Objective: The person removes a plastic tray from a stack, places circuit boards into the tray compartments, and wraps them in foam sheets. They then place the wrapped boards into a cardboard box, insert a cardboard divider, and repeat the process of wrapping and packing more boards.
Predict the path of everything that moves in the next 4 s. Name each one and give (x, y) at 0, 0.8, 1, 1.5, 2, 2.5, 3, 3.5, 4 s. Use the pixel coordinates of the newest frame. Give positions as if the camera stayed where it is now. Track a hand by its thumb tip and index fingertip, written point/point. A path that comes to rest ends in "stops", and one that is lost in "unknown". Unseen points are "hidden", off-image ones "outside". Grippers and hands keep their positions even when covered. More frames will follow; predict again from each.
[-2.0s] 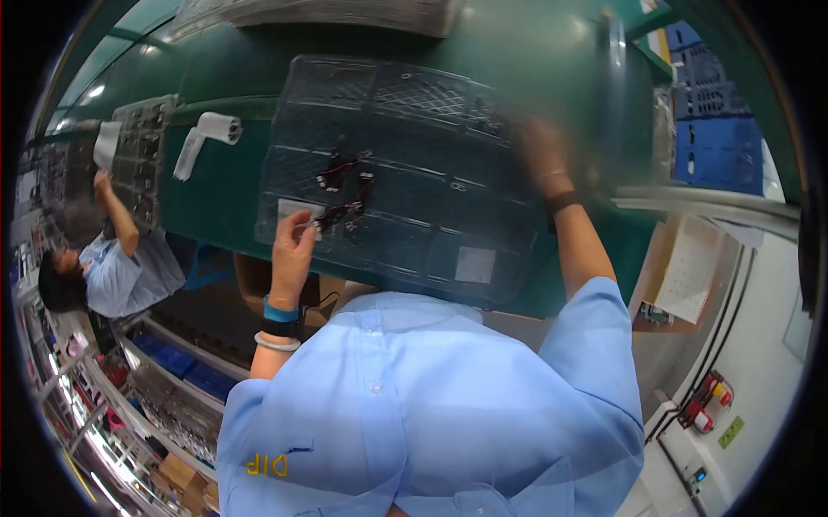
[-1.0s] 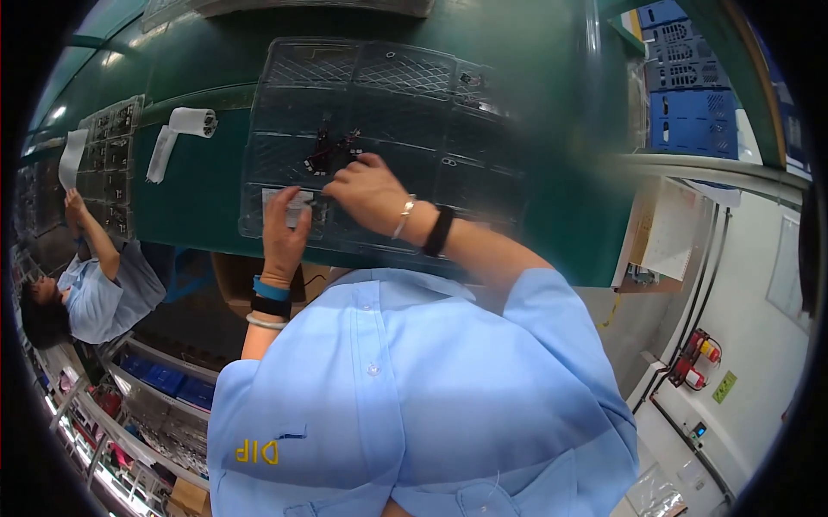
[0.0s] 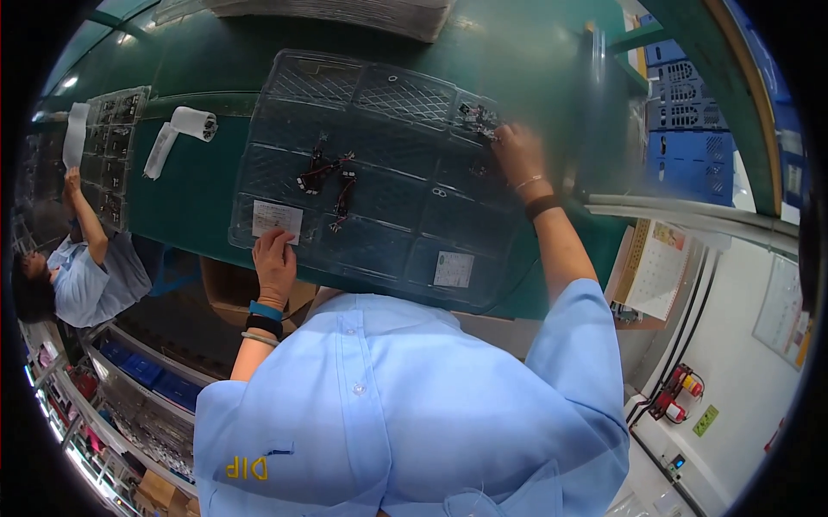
small black circuit board: (344, 194) (335, 187) (415, 176) (460, 178) hidden hidden hidden hidden hidden
small black circuit board: (320, 173) (320, 173) (320, 173) (320, 173) (318, 172) (392, 87) (363, 92) (382, 84) hidden
small black circuit board: (314, 165) (314, 165) (314, 165) (314, 165) (314, 165) (314, 165) (314, 165) (324, 155) (408, 105)
right hand: (493, 144)/(497, 136) (360, 202)/(350, 194) (438, 184)/(436, 172) (477, 180)/(476, 176) (340, 171)/(336, 164) (419, 92)/(418, 89) (382, 97)/(378, 87) (350, 153)/(341, 148) (426, 117)/(423, 108)

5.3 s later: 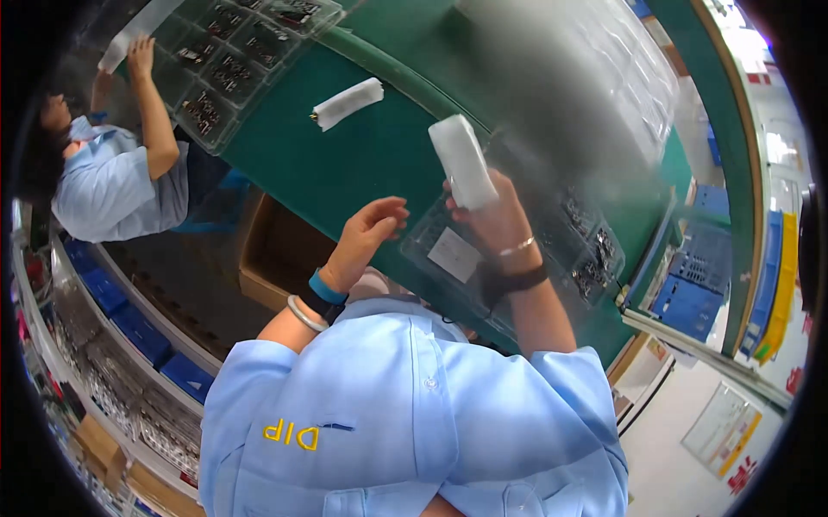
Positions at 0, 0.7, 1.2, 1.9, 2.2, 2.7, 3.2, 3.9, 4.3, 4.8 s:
white foam wrapping sheet: (462, 162) (485, 251) (503, 281) (514, 271) (517, 274) (514, 271) (527, 278) (574, 284) (598, 308) (617, 290)
bunch of black circuit boards: hidden (472, 293) (491, 317) (498, 306) (489, 300) (495, 301) (502, 302) (514, 249) (507, 244) (505, 235)
left hand: (394, 217)/(403, 203) (476, 249)/(472, 224) (509, 301)/(489, 256) (519, 290)/(501, 253) (517, 291)/(504, 255) (509, 294)/(505, 253) (518, 284)/(517, 250) (523, 254)/(521, 234) (520, 253)/(519, 237) (522, 261)/(521, 241)
right hand: (476, 181)/(457, 175) (494, 289)/(507, 261) (504, 310)/(513, 290) (519, 287)/(522, 281) (525, 285)/(524, 277) (515, 281)/(518, 276) (567, 282)/(558, 277) (640, 308)/(637, 303) (677, 339)/(671, 333) (697, 343)/(688, 337)

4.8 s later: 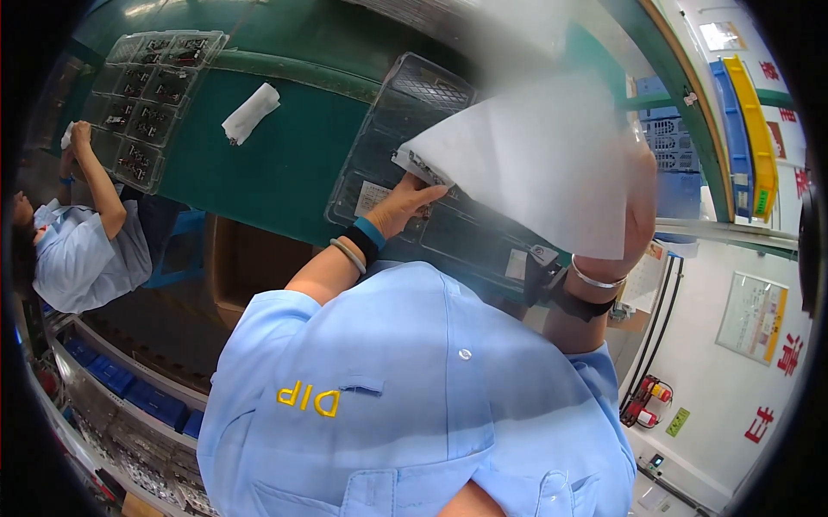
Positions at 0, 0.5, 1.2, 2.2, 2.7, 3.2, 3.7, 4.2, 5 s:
white foam wrapping sheet: (537, 162) (549, 163) (564, 199) (570, 223) (588, 237) (591, 250) (537, 222) (516, 227) (479, 238)
bunch of black circuit boards: (422, 171) (418, 172) (417, 153) (413, 170) (424, 165) stops
left hand: (444, 187)/(442, 172) (424, 176)/(414, 159) (425, 177)/(411, 147) (394, 169)/(397, 157) (428, 185)/(434, 160) (504, 240)/(512, 229) (522, 220)/(523, 202) (493, 239)/(483, 219) (464, 229)/(472, 211)
right hand: (655, 168)/(634, 159) (677, 185)/(655, 179) (702, 217)/(688, 210) (681, 256)/(687, 247) (673, 261)/(704, 263) (636, 246)/(642, 223) (549, 211)/(539, 194) (553, 207)/(541, 201) (531, 208)/(516, 215)

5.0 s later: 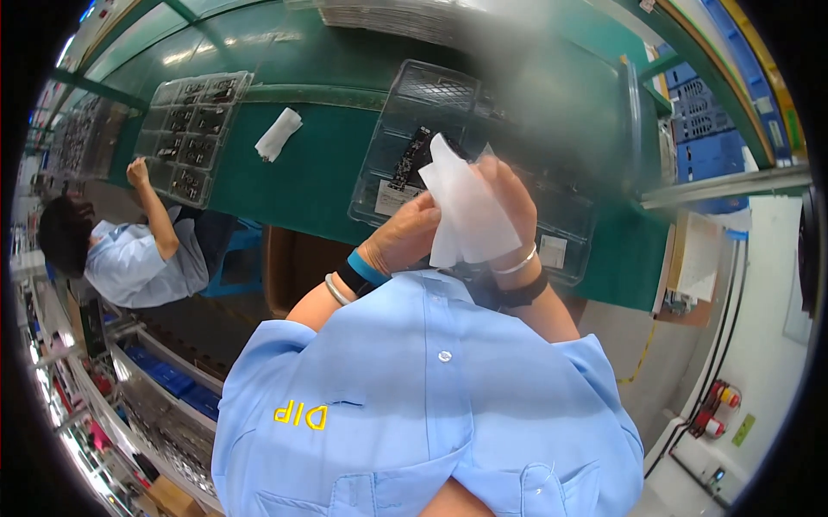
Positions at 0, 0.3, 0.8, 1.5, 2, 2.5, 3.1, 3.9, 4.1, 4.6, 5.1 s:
white foam wrapping sheet: (466, 207) (429, 178) (394, 191) (404, 188) (482, 277) (556, 324) hidden hidden hidden hidden hidden
small black circuit board: hidden hidden hidden hidden hidden hidden hidden (471, 189) (479, 193) (506, 149) (498, 144)
left hand: (450, 200)/(468, 187) (431, 181)/(432, 168) (389, 186)/(419, 179) (411, 191)/(418, 178) (480, 284)/(492, 268) (466, 221)/(470, 212) (402, 171)/(396, 149) (414, 168)/(402, 149) (413, 172)/(403, 151) (405, 174)/(400, 153) (399, 175)/(401, 154)
right hand: (508, 166)/(491, 175) (464, 178)/(455, 177) (430, 177)/(422, 178) (413, 222)/(415, 199) (500, 275)/(504, 261) (571, 343)/(573, 341) (465, 160)/(471, 155) (464, 195)/(478, 174) (474, 198)/(488, 176) (509, 150)/(504, 138) (441, 139)/(432, 124)

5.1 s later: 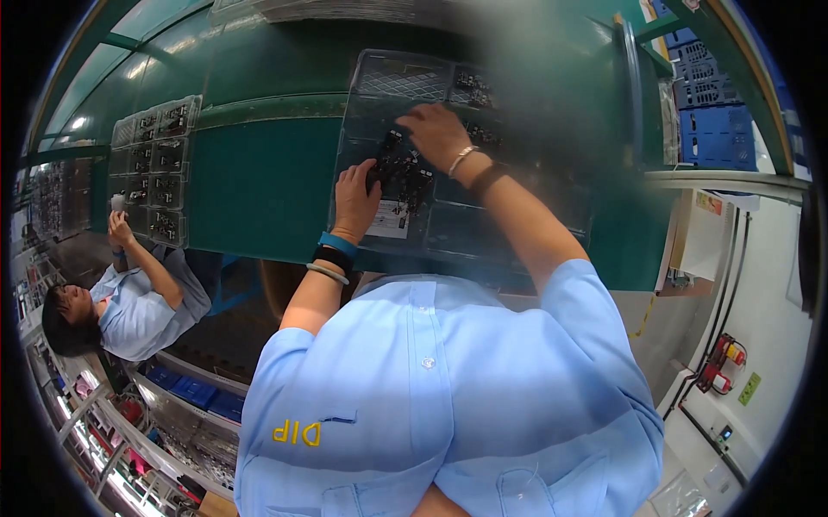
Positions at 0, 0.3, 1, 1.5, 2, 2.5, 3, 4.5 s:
small black circuit board: (392, 141) (394, 147) (490, 145) (472, 142) hidden hidden hidden hidden
small black circuit board: (373, 178) (359, 182) (361, 179) (362, 179) (338, 173) (338, 182) (346, 182) (312, 183)
small black circuit board: hidden hidden hidden hidden (386, 172) (391, 186) (401, 69) (402, 79)
left hand: (376, 183)/(374, 160) (366, 188)/(363, 165) (365, 185)/(364, 163) (365, 184)/(363, 162) (348, 178)/(339, 161) (344, 185)/(337, 170) (347, 190)/(341, 174) (304, 184)/(308, 176)
right hand: (416, 136)/(403, 121) (406, 145)/(396, 130) (502, 146)/(499, 148) (478, 150)/(477, 137) (409, 164)/(402, 159) (402, 182)/(398, 176) (409, 72)/(405, 68) (586, 312)/(587, 312)

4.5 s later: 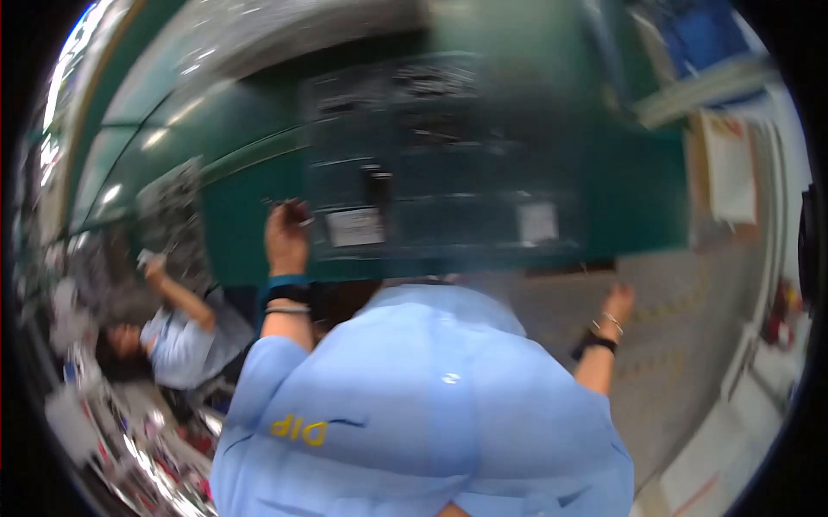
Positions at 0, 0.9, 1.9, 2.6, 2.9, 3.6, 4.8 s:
small black circuit board: (292, 213) (319, 151) (356, 99) (338, 104) (338, 104) hidden hidden
small black circuit board: (382, 191) (382, 191) (382, 191) (372, 188) (365, 185) (363, 191) (333, 124)
small black circuit board: (370, 186) (370, 186) (370, 186) (362, 181) (322, 192) (320, 247) (317, 214)
left hand: (279, 216)/(282, 209) (295, 215)/(299, 200) (348, 212)/(344, 197) (363, 184)/(355, 167) (322, 190)/(314, 178) (313, 245)/(305, 229) (311, 218)/(311, 204)
right hand: (612, 278)/(615, 277) (329, 144)/(330, 136) (368, 85)/(359, 76) (391, 193)/(379, 194) (395, 194)/(377, 191) (382, 184)/(370, 181) (347, 119)/(346, 113)

